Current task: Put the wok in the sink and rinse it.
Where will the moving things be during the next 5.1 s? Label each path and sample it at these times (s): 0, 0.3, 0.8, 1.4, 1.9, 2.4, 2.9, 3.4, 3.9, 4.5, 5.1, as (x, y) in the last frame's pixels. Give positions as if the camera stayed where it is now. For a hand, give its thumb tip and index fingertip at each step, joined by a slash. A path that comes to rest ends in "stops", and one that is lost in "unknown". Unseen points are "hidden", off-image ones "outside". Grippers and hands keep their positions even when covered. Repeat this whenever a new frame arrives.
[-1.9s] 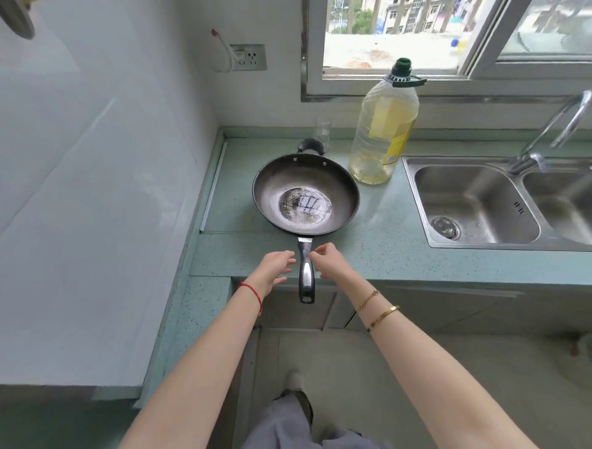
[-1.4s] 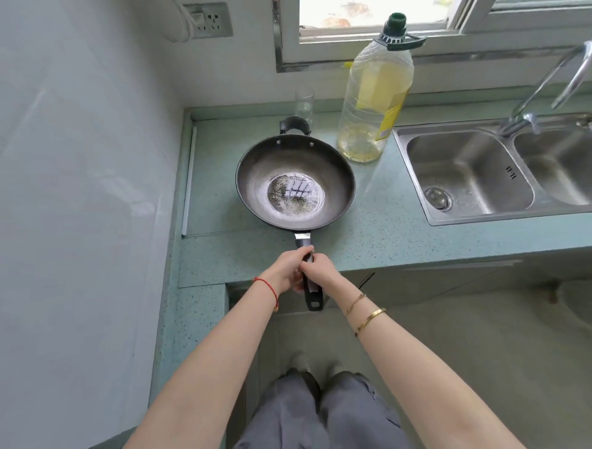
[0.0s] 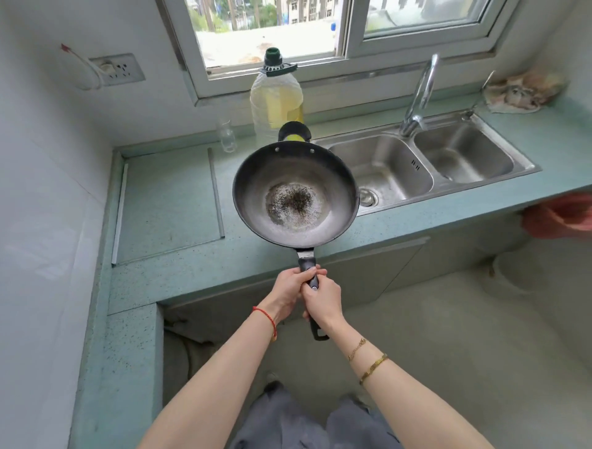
black wok with long handle: (295, 194) (363, 185) (391, 157) (394, 145) (399, 151) (393, 154) (392, 155) (397, 153) (397, 155) (403, 149) (403, 149)
left hand: (314, 272)/(320, 274) (380, 260)/(383, 262) (409, 220)/(410, 224) (409, 204)/(415, 202) (414, 204)/(422, 203) (409, 207)/(411, 210) (408, 210)/(409, 210) (413, 209)/(413, 214) (413, 208)/(413, 212) (417, 200)/(427, 210) (418, 199)/(426, 209)
right hand: (307, 280)/(306, 293) (376, 269)/(374, 280) (406, 225)/(405, 234) (408, 204)/(407, 210) (415, 206)/(411, 210) (412, 206)/(411, 215) (410, 211)/(411, 219) (417, 208)/(431, 211) (429, 169)/(431, 178) (443, 121)/(430, 134) (444, 118)/(428, 132)

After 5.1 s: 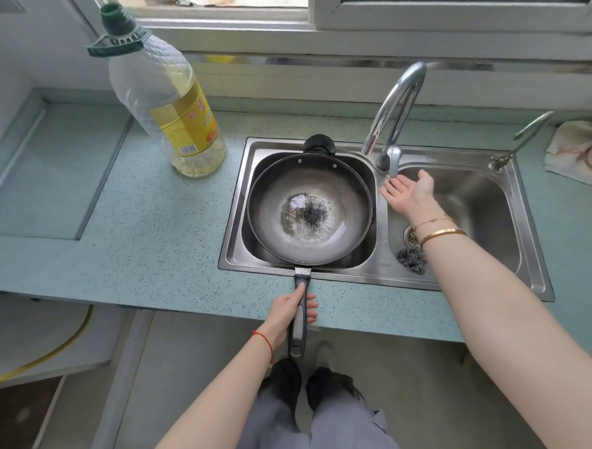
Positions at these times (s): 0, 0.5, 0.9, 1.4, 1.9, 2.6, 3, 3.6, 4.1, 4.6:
black wok with long handle: (310, 209) (310, 210) (309, 210) (309, 210) (309, 210) (311, 210) (313, 199) (295, 202) (291, 195) (284, 166)
left hand: (307, 284)/(316, 300) (307, 285)/(316, 300) (306, 286)/(316, 299) (306, 287)/(316, 300) (303, 283)/(316, 307) (314, 295)/(313, 308) (308, 294)/(300, 304) (303, 291)/(297, 302) (287, 290)/(287, 306) (267, 279)/(259, 275)
right hand: (417, 172)/(396, 180) (419, 169)/(395, 179) (422, 163)/(395, 174) (414, 163)/(393, 168) (402, 183)/(391, 190) (294, 281)/(300, 288) (293, 280)/(289, 289) (287, 274)/(286, 287) (278, 277)/(267, 287) (243, 268)/(248, 276)

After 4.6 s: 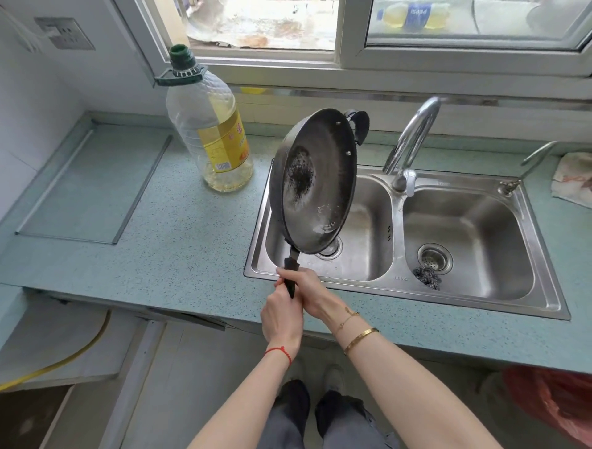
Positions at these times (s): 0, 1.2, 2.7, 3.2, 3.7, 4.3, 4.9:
black wok with long handle: (314, 181) (305, 195) (329, 210) (337, 231) (337, 235) (345, 231) (346, 224)
left hand: (295, 284)/(286, 281) (304, 299)/(300, 297) (309, 306)/(304, 308) (303, 315)/(297, 316) (309, 314)/(302, 316) (327, 303)/(319, 304) (322, 287)/(315, 284)
right hand: (273, 273)/(278, 280) (275, 278)/(290, 286) (308, 280)/(309, 281) (408, 232)/(406, 228) (416, 198)/(410, 202) (420, 185)/(413, 193) (424, 181)/(415, 191)

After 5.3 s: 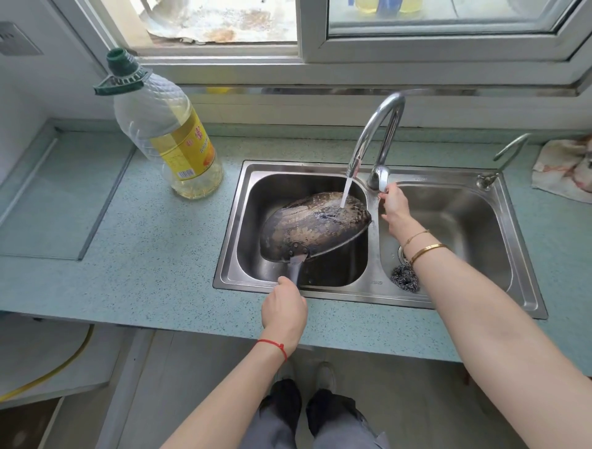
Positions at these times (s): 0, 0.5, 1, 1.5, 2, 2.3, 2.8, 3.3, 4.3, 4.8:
black wok with long handle: (314, 227) (308, 229) (291, 227) (284, 228) (283, 225) (282, 224) (269, 212) (264, 202) (278, 125) (275, 110)
left hand: (294, 293)/(286, 288) (293, 297)/(282, 292) (277, 293)/(276, 300) (268, 292)/(264, 301) (262, 298)/(266, 305) (259, 301)/(262, 306) (260, 309)/(264, 315) (259, 308)/(258, 310) (233, 282)/(225, 256) (238, 279)/(231, 255)
right hand: (392, 183)/(380, 191) (394, 205)/(386, 206) (342, 254)/(332, 268) (270, 282)/(257, 302) (254, 283)/(253, 290) (251, 284)/(250, 295) (241, 296)/(253, 313) (238, 288)/(248, 299) (206, 259)/(204, 268) (205, 254)/(206, 263)

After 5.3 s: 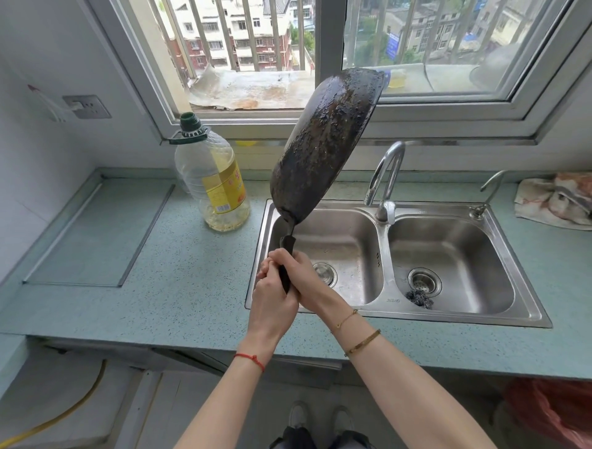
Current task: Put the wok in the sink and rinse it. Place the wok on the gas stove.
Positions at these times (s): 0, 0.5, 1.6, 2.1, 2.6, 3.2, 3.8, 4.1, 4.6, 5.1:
black wok with long handle: (326, 144) (319, 145) (286, 175) (285, 212) (294, 223) (301, 299) outside outside hidden hidden
left hand: (292, 278)/(284, 261) (292, 278)/(287, 261) (294, 281)/(299, 278) (289, 297)/(291, 300) (302, 312)/(304, 316) (334, 409)/(342, 423) outside outside unknown
right hand: (268, 257)/(269, 265) (267, 257)/(266, 264) (270, 265)/(271, 278) (272, 283)/(283, 289) (282, 299)/(292, 308) (304, 393)/(319, 406) outside outside unknown

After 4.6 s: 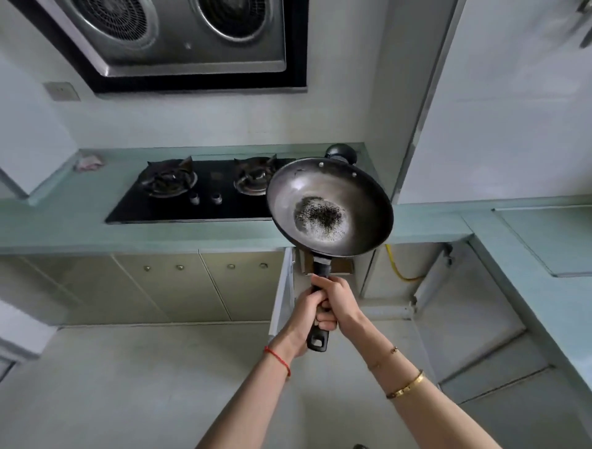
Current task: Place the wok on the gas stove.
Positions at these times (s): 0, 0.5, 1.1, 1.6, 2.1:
black wok with long handle: (329, 207) (286, 157) (256, 131) (243, 137) (242, 142)
left hand: (327, 292)/(328, 301) (293, 218)/(290, 223) (261, 176)/(260, 178) (245, 178)/(241, 177) (245, 180)/(241, 180)
right hand: (311, 277)/(313, 288) (279, 214)/(285, 222) (251, 175)/(255, 183) (238, 177)/(242, 185) (237, 180)/(241, 187)

